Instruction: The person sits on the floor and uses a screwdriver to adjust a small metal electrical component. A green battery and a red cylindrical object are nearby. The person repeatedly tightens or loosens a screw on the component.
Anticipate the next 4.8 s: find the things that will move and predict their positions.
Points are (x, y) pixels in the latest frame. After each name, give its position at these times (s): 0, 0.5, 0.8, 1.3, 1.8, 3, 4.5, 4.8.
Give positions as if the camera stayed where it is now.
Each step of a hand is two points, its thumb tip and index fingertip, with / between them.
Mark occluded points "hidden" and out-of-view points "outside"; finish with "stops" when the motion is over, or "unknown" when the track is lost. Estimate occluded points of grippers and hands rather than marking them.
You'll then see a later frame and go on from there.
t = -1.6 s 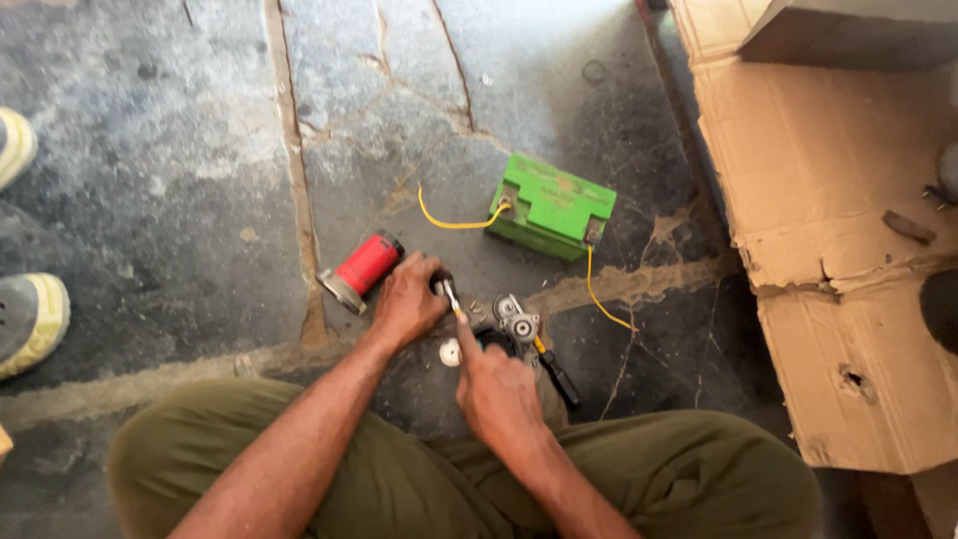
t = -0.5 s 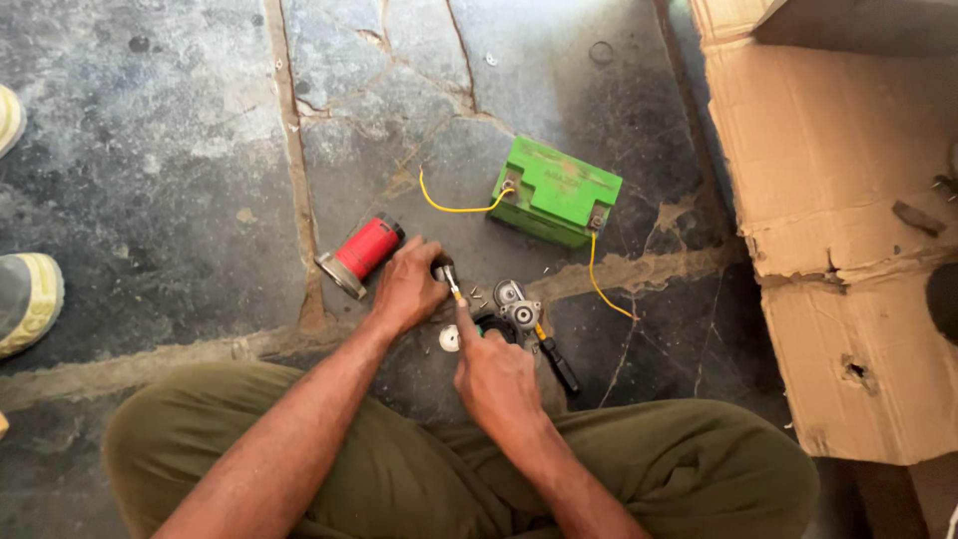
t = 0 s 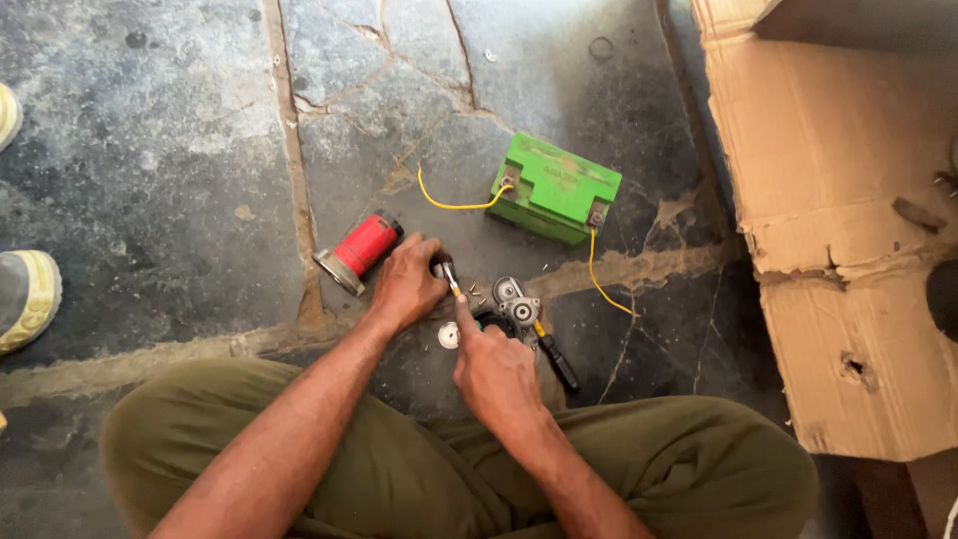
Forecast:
green and yellow screwdriver: (458, 295) (459, 297) (469, 304) (465, 308) (467, 309) (464, 295) (454, 290) (490, 275)
right hand: (466, 352)/(464, 305) (465, 350)/(465, 304) (474, 347)/(472, 312) (467, 352)/(469, 313) (469, 355)/(473, 309) (470, 356)/(473, 303) (454, 302)/(465, 264) (489, 315)/(506, 286)

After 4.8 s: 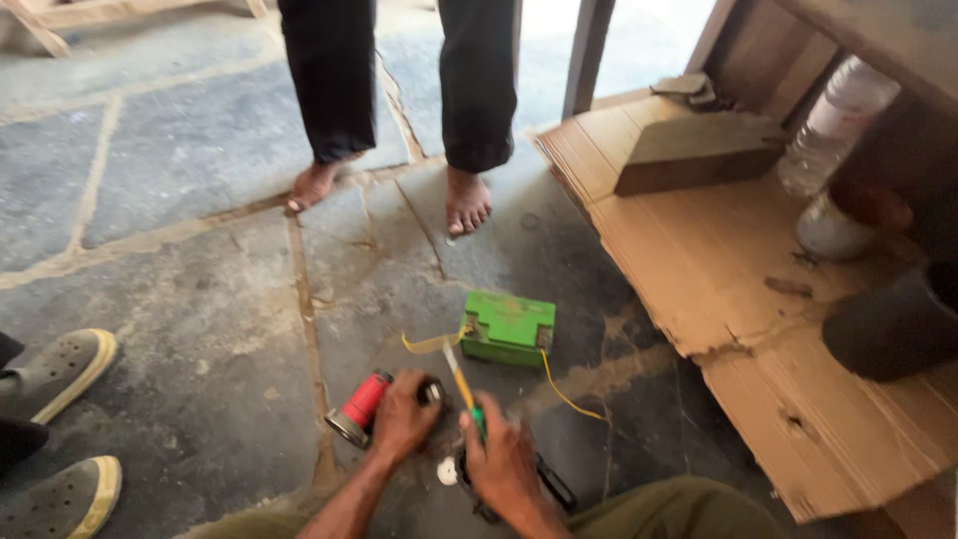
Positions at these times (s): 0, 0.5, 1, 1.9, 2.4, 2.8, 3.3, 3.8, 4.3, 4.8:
green and yellow screwdriver: (464, 389) (470, 416) (489, 397) (487, 386) (480, 381) (466, 425) (467, 415) stops
small metal motor armature: (430, 392) (417, 384) (406, 390) (425, 405) (429, 406) (432, 408) (438, 397) stops
left hand: (438, 402)/(434, 385) (430, 391)/(418, 377) (424, 395)/(412, 376) (430, 403)/(431, 391) (435, 409)/(435, 385) (438, 414)/(439, 392) (443, 405)/(440, 386) (447, 406)/(448, 389) stops
right hand: (468, 421)/(479, 397) (470, 445)/(480, 422) (486, 430)/(499, 410) (480, 384)/(491, 367) (462, 368)/(468, 345) (479, 458)/(472, 428) (473, 462)/(470, 421) (484, 460)/(470, 413) (481, 455)/(469, 416) (476, 456)/(468, 419)

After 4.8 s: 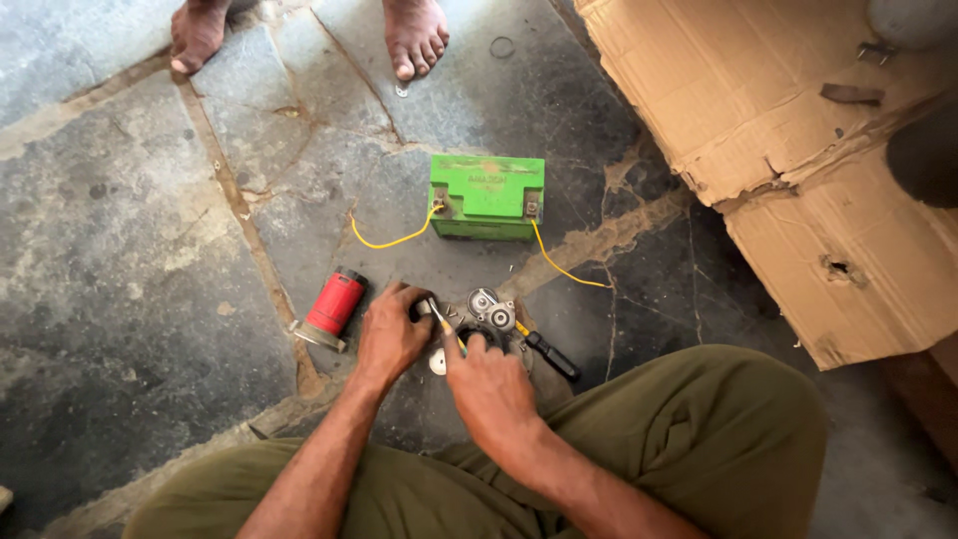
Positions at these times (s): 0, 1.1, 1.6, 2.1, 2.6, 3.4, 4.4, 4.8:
right hand: (470, 370)/(457, 331) (465, 367)/(464, 317) (459, 385)/(457, 338) (452, 383)/(454, 333) (451, 382)/(452, 333) (451, 377)/(453, 328) (452, 371)/(453, 324) (466, 371)/(458, 324)

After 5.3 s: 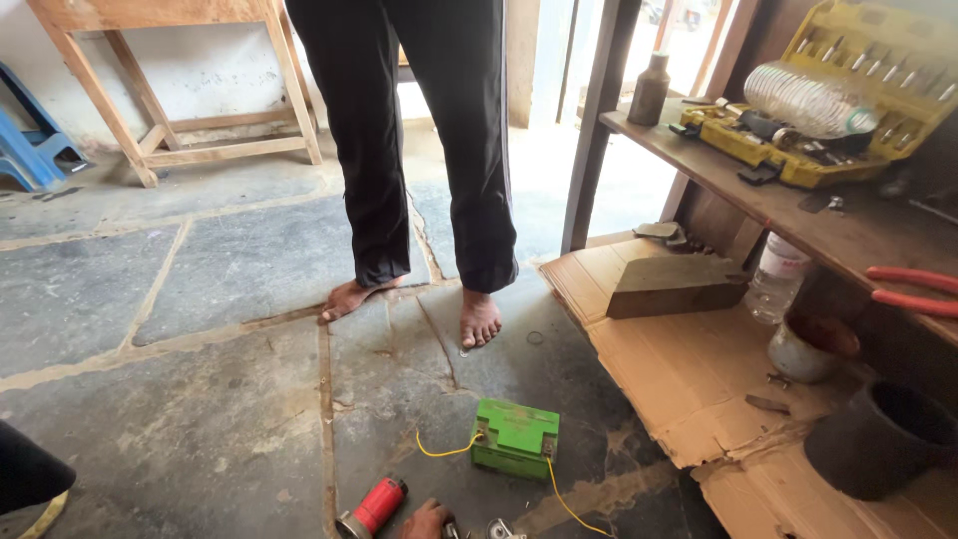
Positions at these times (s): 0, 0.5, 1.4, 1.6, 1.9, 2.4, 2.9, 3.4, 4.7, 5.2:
small metal motor armature: (448, 529) (457, 522) (459, 507) (462, 508) (462, 508) (462, 510) stops
left hand: (458, 521)/(461, 515) (456, 504)/(454, 488) (461, 511)/(459, 496) (464, 513)/(458, 499) stops

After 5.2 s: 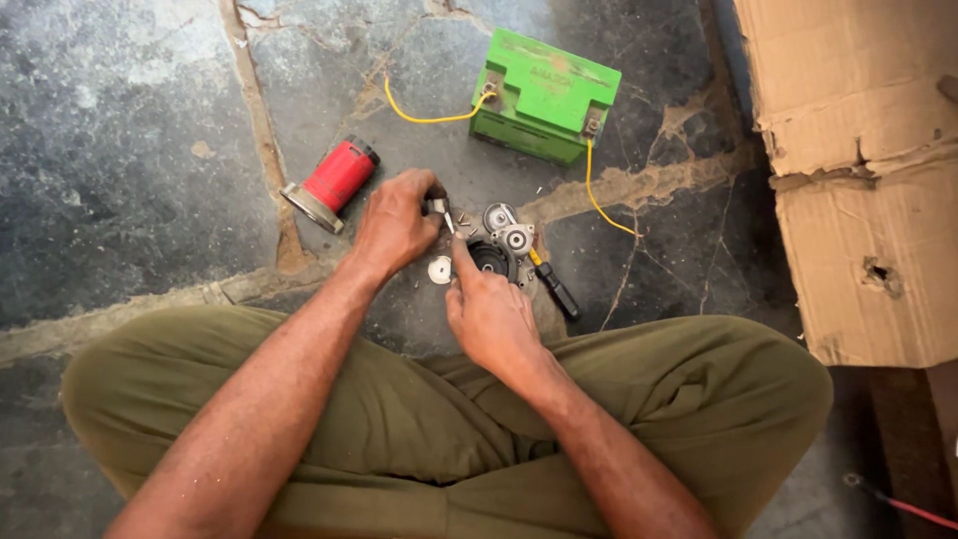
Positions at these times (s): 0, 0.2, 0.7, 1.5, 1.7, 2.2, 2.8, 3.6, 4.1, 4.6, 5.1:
right hand: (453, 291)/(461, 235) (451, 287)/(458, 233) (452, 279)/(455, 231) stops

